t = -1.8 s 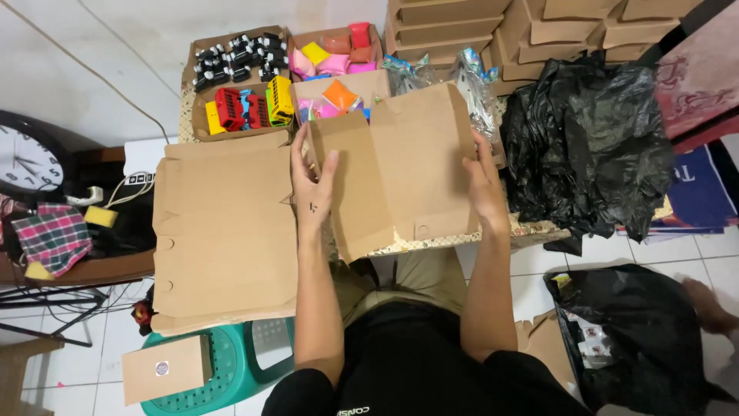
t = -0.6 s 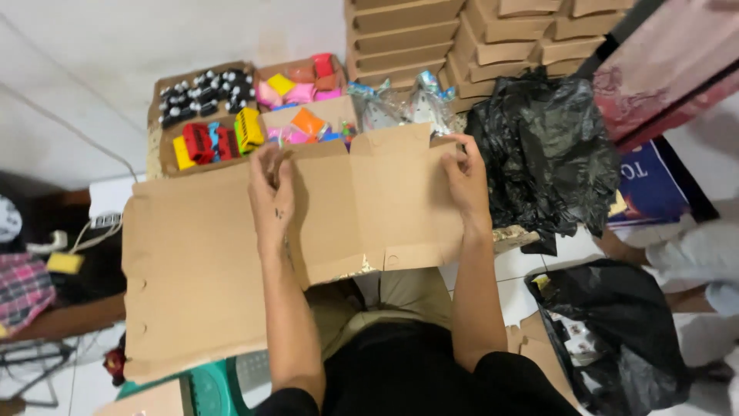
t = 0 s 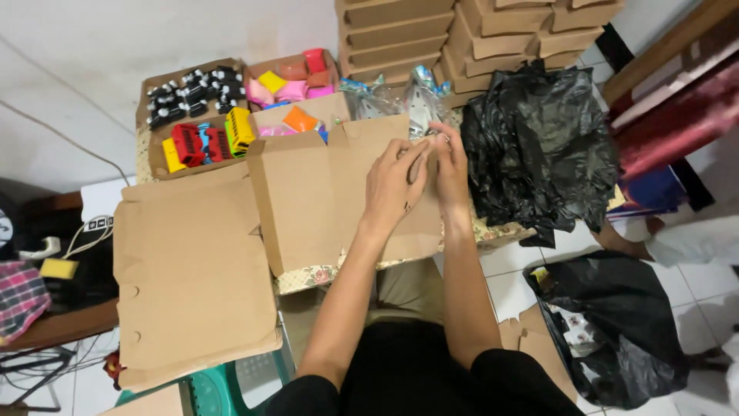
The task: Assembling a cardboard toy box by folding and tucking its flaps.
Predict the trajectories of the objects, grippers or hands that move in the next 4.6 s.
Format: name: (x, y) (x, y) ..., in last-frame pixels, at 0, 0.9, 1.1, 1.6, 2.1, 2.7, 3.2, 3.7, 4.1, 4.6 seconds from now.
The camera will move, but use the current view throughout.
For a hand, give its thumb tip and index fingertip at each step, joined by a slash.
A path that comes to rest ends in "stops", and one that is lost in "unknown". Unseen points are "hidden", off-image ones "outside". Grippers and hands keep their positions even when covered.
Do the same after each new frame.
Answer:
brown cardboard box blank: (344, 196) (355, 202) (355, 201) (353, 201) (357, 199) (354, 201) (355, 203) (359, 202) (365, 204) (370, 207)
left hand: (427, 160)/(429, 145) (430, 148)/(425, 151) (425, 148)/(425, 151) (426, 147)/(426, 146) (393, 136)/(393, 131) (416, 145)/(416, 148) (423, 149)/(423, 152) (406, 149)/(408, 150) (409, 154)/(409, 156) (397, 159)/(406, 150)
right hand: (439, 135)/(429, 124) (436, 146)/(436, 140) (440, 147)/(436, 142) (437, 145)/(433, 140) (440, 142)/(438, 136) (433, 143)/(435, 135) (429, 149)/(434, 143) (428, 149)/(435, 144) (421, 150)/(419, 152) (405, 150)/(406, 153)

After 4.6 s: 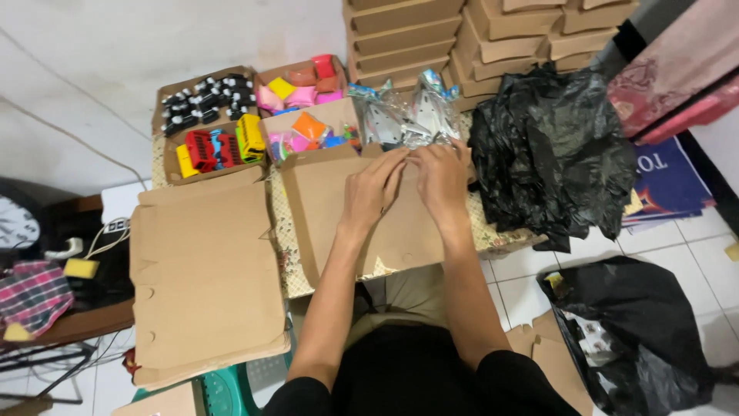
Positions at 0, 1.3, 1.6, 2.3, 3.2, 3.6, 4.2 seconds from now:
brown cardboard box blank: (375, 213) (388, 212) (391, 213) (408, 214) stops
left hand: (402, 165)/(411, 156) (390, 164)/(385, 161) (393, 163)/(395, 167) (385, 161)/(390, 146) (380, 167)/(389, 166) (369, 161)/(372, 163) (326, 163)/(302, 146)
right hand: (412, 155)/(412, 158) (397, 161)/(398, 162) (395, 165)/(399, 164) (407, 161)/(409, 164) (391, 168)/(391, 164) (388, 165)/(391, 164) (383, 157)/(385, 160)

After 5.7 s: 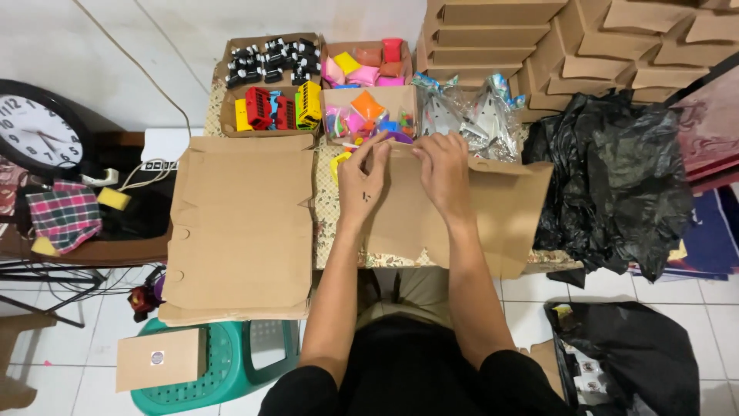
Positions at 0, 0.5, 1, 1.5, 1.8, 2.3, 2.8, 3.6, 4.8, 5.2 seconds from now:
brown cardboard box blank: (450, 209) (444, 208) (439, 204) (406, 181) (408, 179) (419, 196) (439, 180) (465, 177) (460, 202) (463, 204)
left hand: (387, 148)/(389, 134) (383, 149)/(383, 135) (376, 159)/(373, 125) (331, 149)/(319, 120) (331, 157)/(322, 140) (426, 156)/(407, 94) (378, 134)/(365, 124) (394, 123)/(406, 115) (397, 144)/(399, 140) (393, 145)/(399, 143)
right hand: (411, 148)/(410, 150) (429, 149)/(429, 152) (438, 146)/(442, 126) (473, 171)/(498, 147) (477, 173)/(491, 151) (470, 154)/(478, 138) (500, 148)/(502, 131) (454, 116)/(447, 111) (405, 151)/(404, 149) (404, 149)/(404, 150)

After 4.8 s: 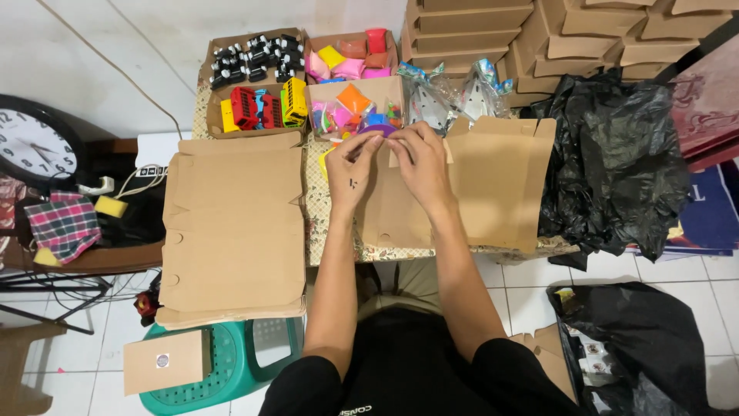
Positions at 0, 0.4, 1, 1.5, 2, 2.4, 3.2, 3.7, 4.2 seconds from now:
brown cardboard box blank: (448, 190) (451, 191) (447, 196) (437, 194) (427, 191) (418, 185) (418, 188) (404, 186) (395, 192)
left hand: (381, 134)/(383, 130) (377, 135)/(383, 133) (388, 140)/(382, 133) (370, 143)/(368, 147) (389, 144)/(397, 141) (400, 145)/(402, 141) (411, 144)/(414, 144) (407, 145)/(409, 143) (402, 146)/(406, 139)
right hand: (390, 141)/(389, 139) (389, 139)/(389, 140) (395, 145)/(395, 147) (408, 145)/(409, 147) (416, 144)/(415, 142) (415, 146)/(418, 121) (427, 143)/(422, 139) (413, 144)/(409, 139) (427, 138)/(430, 133)

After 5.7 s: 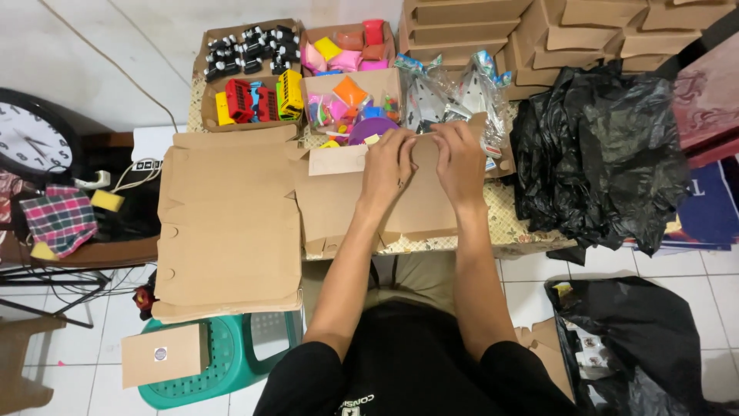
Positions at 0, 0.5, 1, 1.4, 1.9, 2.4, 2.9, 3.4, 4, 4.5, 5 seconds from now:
brown cardboard box blank: (390, 191) (394, 193) (394, 192) (395, 193) (395, 194) (394, 196) (394, 196) (394, 189) (431, 132) (419, 144) (413, 162)
left hand: (413, 138)/(418, 138) (433, 143)/(434, 133) (434, 138)/(436, 134) (450, 140)/(449, 133) (449, 136)/(455, 131) (461, 137)/(468, 133) (462, 136)/(469, 136) (462, 149)/(462, 127) (391, 77)/(392, 74) (354, 115)/(341, 74) (347, 116)/(331, 77)
right hand: (436, 133)/(431, 132) (443, 134)/(439, 126) (450, 137)/(452, 122) (453, 135)/(463, 124) (477, 124)/(466, 124) (472, 131)/(473, 129) (472, 134)/(474, 130) (478, 130)/(485, 120) (499, 138)/(537, 113) (498, 136)/(500, 122) (490, 148)/(500, 110)

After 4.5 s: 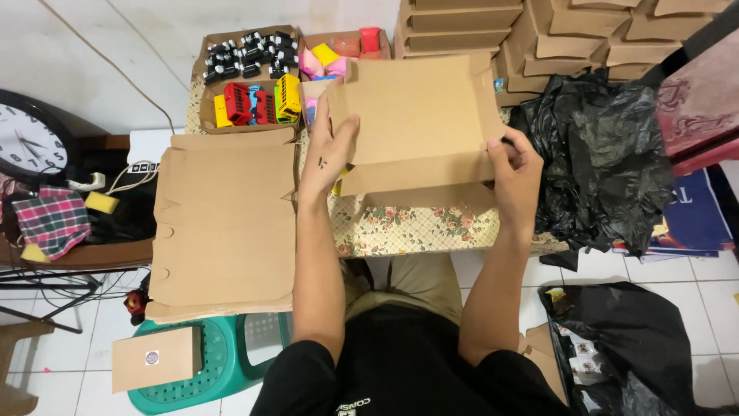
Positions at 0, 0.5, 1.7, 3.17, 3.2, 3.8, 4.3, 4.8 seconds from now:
brown cardboard box blank: (416, 144) (410, 162) (401, 186) (401, 189) (401, 189) (406, 126) (396, 136) (380, 150)
left hand: (352, 116)/(339, 76) (345, 116)/(330, 79) (337, 111)/(351, 104) (384, 114)/(381, 114) (384, 114)/(380, 113) (314, 130)/(300, 120) (334, 132)/(316, 117) (336, 121)/(321, 119)
right hand: (492, 138)/(493, 125) (484, 150)/(494, 113) (461, 109)/(452, 105) (442, 119)/(451, 106) (441, 119)/(451, 106) (496, 115)/(509, 112) (460, 136)/(479, 131) (428, 180)/(434, 174)

